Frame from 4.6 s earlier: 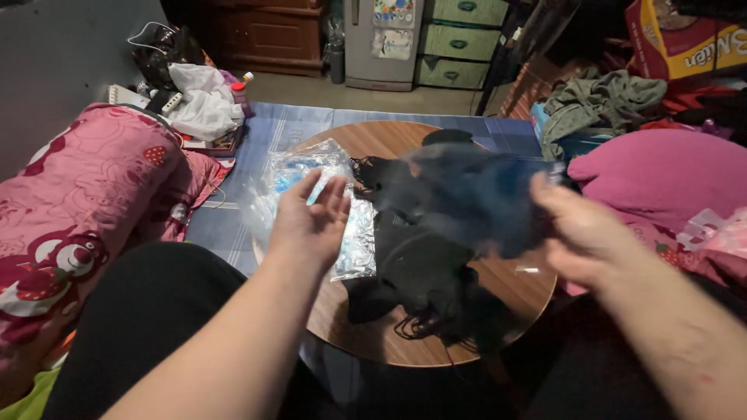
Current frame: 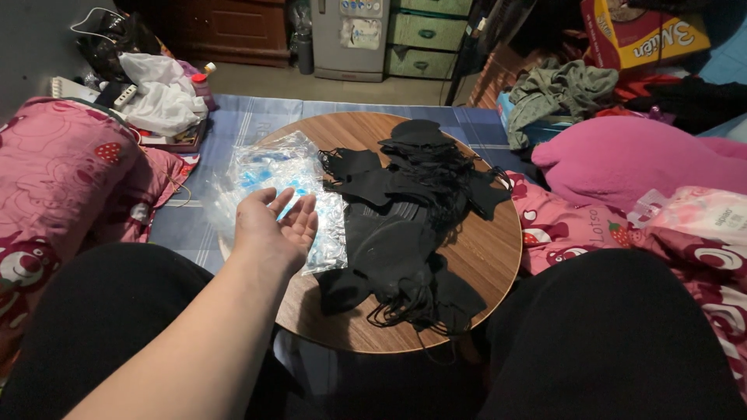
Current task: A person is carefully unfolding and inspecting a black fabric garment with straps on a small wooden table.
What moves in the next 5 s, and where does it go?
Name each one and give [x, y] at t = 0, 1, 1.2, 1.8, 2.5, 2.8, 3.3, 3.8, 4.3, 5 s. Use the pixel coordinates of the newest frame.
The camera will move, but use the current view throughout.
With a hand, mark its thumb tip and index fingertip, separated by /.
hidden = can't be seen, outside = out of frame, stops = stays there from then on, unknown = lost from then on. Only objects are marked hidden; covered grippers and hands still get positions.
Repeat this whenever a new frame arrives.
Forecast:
black face mask: [394, 251] [394, 251] [394, 251] [397, 254] [406, 211] [381, 253] [343, 223] [331, 221] [327, 217] [324, 217]
left hand: [271, 197]/[289, 195] [282, 199]/[301, 197] [284, 203]/[303, 200] [307, 213]/[324, 215] [313, 220]/[325, 225] [392, 184]/[398, 222] [342, 197]/[343, 213] [324, 194]/[326, 208] [317, 204]/[319, 210] [313, 208]/[314, 212]

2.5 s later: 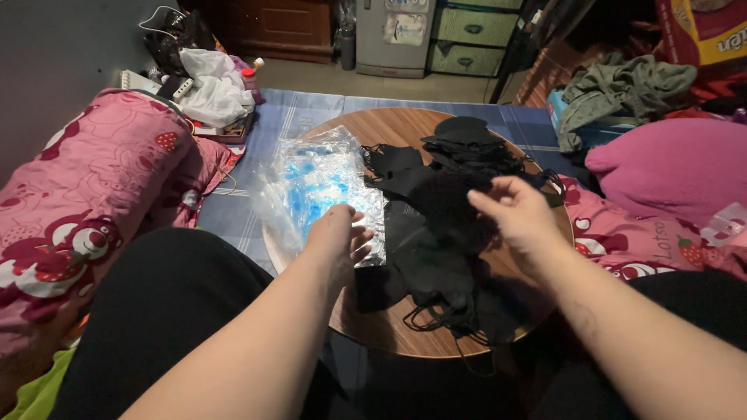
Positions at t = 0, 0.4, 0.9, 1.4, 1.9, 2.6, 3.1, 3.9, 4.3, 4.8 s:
black face mask: [449, 210] [424, 253] [383, 219] [371, 216] [366, 212] [363, 212] [364, 212] [365, 217] [379, 229] [405, 217]
black face mask: hidden hidden [439, 257] [439, 257] [439, 255] [432, 252] [448, 233] [452, 235] [461, 224] [439, 242]
left hand: [352, 214]/[362, 219] [439, 181]/[439, 221] [383, 192]/[382, 208] [365, 187]/[365, 202] [357, 197]/[357, 204] [352, 201]/[352, 206] [351, 204]/[352, 208] [350, 218]/[349, 223] [369, 213]/[366, 222] [429, 204]/[428, 225]
right hand: [466, 199]/[480, 188] [428, 217]/[428, 199] [456, 238]/[469, 226] [448, 265]/[465, 226] [452, 261]/[466, 230] [458, 250]/[467, 237] [481, 213]/[492, 205] [476, 239]/[498, 221] [478, 205]/[497, 200] [435, 205]/[432, 181]

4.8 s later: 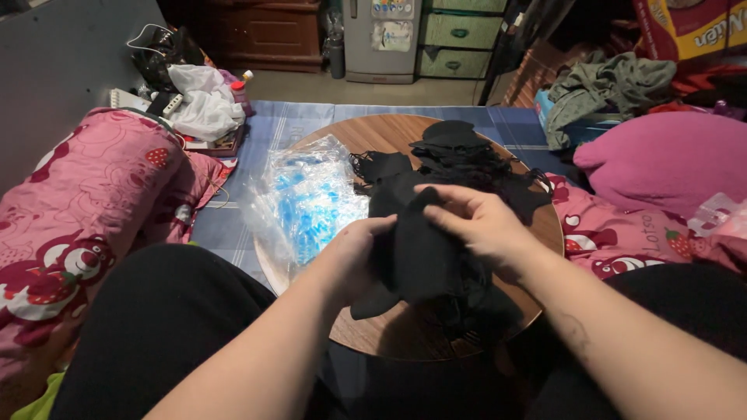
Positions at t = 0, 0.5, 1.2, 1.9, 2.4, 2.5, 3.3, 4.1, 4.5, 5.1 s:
black face mask: [388, 222] [401, 243] [407, 258] [369, 230] [366, 225] [366, 225] hidden hidden hidden [363, 213]
black face mask: [425, 245] [425, 262] [426, 266] hidden hidden hidden hidden hidden hidden hidden
black face mask: hidden hidden hidden [448, 243] [449, 234] [449, 226] [420, 251] [420, 261] [420, 262] hidden
left hand: [413, 208]/[415, 228] [434, 219]/[432, 242] [444, 233]/[443, 241] [361, 214]/[365, 220] [364, 201]/[364, 210] [371, 199]/[369, 209] [385, 192]/[436, 229] [436, 235]/[430, 235] [434, 235]/[430, 236] [360, 193]/[358, 201]
right hand: [420, 209]/[416, 185] [414, 217]/[416, 203] [410, 223]/[415, 207] [465, 230]/[487, 217] [461, 223]/[483, 216] [463, 208]/[480, 206] [417, 221]/[424, 204] [421, 227]/[430, 214] [421, 227]/[431, 215] [452, 234]/[462, 226]

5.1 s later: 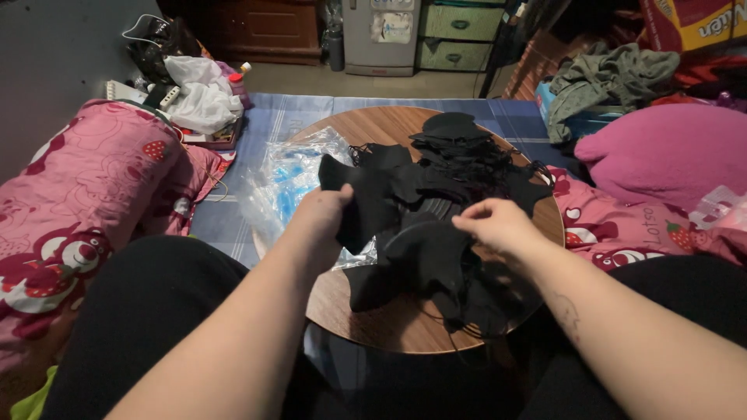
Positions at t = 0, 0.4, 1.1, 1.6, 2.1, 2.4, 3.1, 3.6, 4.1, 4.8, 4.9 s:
black face mask: [364, 204] [355, 201] [358, 210] [367, 221] hidden hidden hidden hidden hidden [370, 215] [370, 215]
black face mask: [427, 251] [427, 251] [427, 250] [452, 223] [439, 251] [432, 250] [431, 258] [431, 260] [399, 223] hidden hidden
left hand: [361, 183]/[359, 192] [349, 181]/[346, 188] [354, 189]/[352, 196] [365, 200]/[361, 211] [429, 231]/[433, 240] [410, 165]/[439, 223] [452, 231]/[444, 235] [445, 235]/[442, 239] [392, 194]/[386, 201] [368, 193]/[366, 199] [365, 194]/[366, 200]
right hand: [454, 226]/[464, 218] [447, 253]/[471, 228] [443, 236]/[458, 226] [472, 169]/[478, 170] [424, 200]/[430, 194] [422, 201]/[429, 195] [414, 206]/[422, 202] [414, 206]/[423, 200] [426, 209]/[434, 199] [444, 252]/[470, 233] [445, 251]/[467, 236]

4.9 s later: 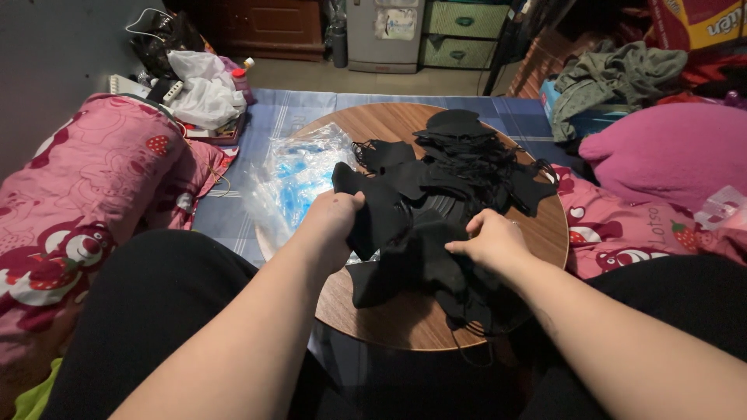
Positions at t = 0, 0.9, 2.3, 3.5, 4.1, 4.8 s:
black face mask: [373, 212] [358, 222] hidden hidden [373, 231] [367, 230]
black face mask: [430, 254] [428, 261] [438, 245] [409, 245] hidden hidden
left hand: [369, 190]/[369, 197] [349, 237]/[343, 226] [435, 170]/[448, 222] [414, 216]/[414, 220] [352, 217]/[358, 217] [341, 225]/[345, 221]
right hand: [448, 249]/[471, 234] [437, 259]/[453, 236] [425, 200]/[433, 186] [422, 234]/[433, 221] [433, 252]/[457, 230] [431, 256]/[446, 249]

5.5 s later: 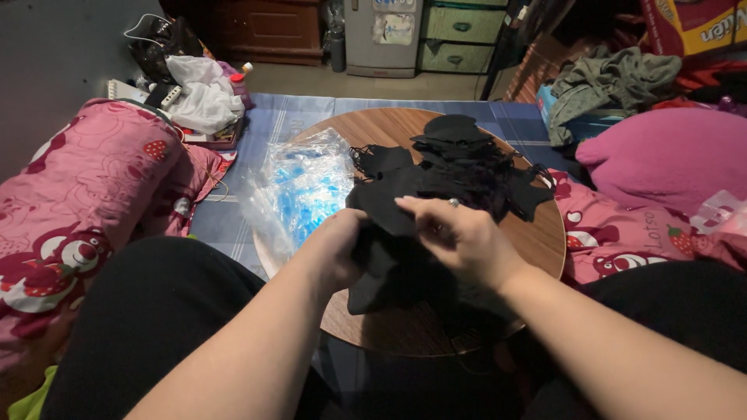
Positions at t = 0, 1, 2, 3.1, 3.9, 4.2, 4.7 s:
black face mask: [391, 204] [384, 223] [390, 230] hidden hidden hidden hidden
black face mask: hidden hidden hidden [424, 263] [448, 167] [390, 207] [383, 221]
left hand: [390, 216]/[391, 226] [389, 196]/[388, 218] [401, 200]/[392, 206] [355, 206]/[347, 219] [375, 215]/[368, 225] [385, 213]/[391, 221] [331, 170]/[391, 198]
right hand: [416, 233]/[419, 231] [408, 251]/[414, 248] [416, 238]/[423, 222] [428, 272]/[444, 239] [457, 175]/[466, 174] [412, 233]/[406, 224] [405, 253]/[400, 243]

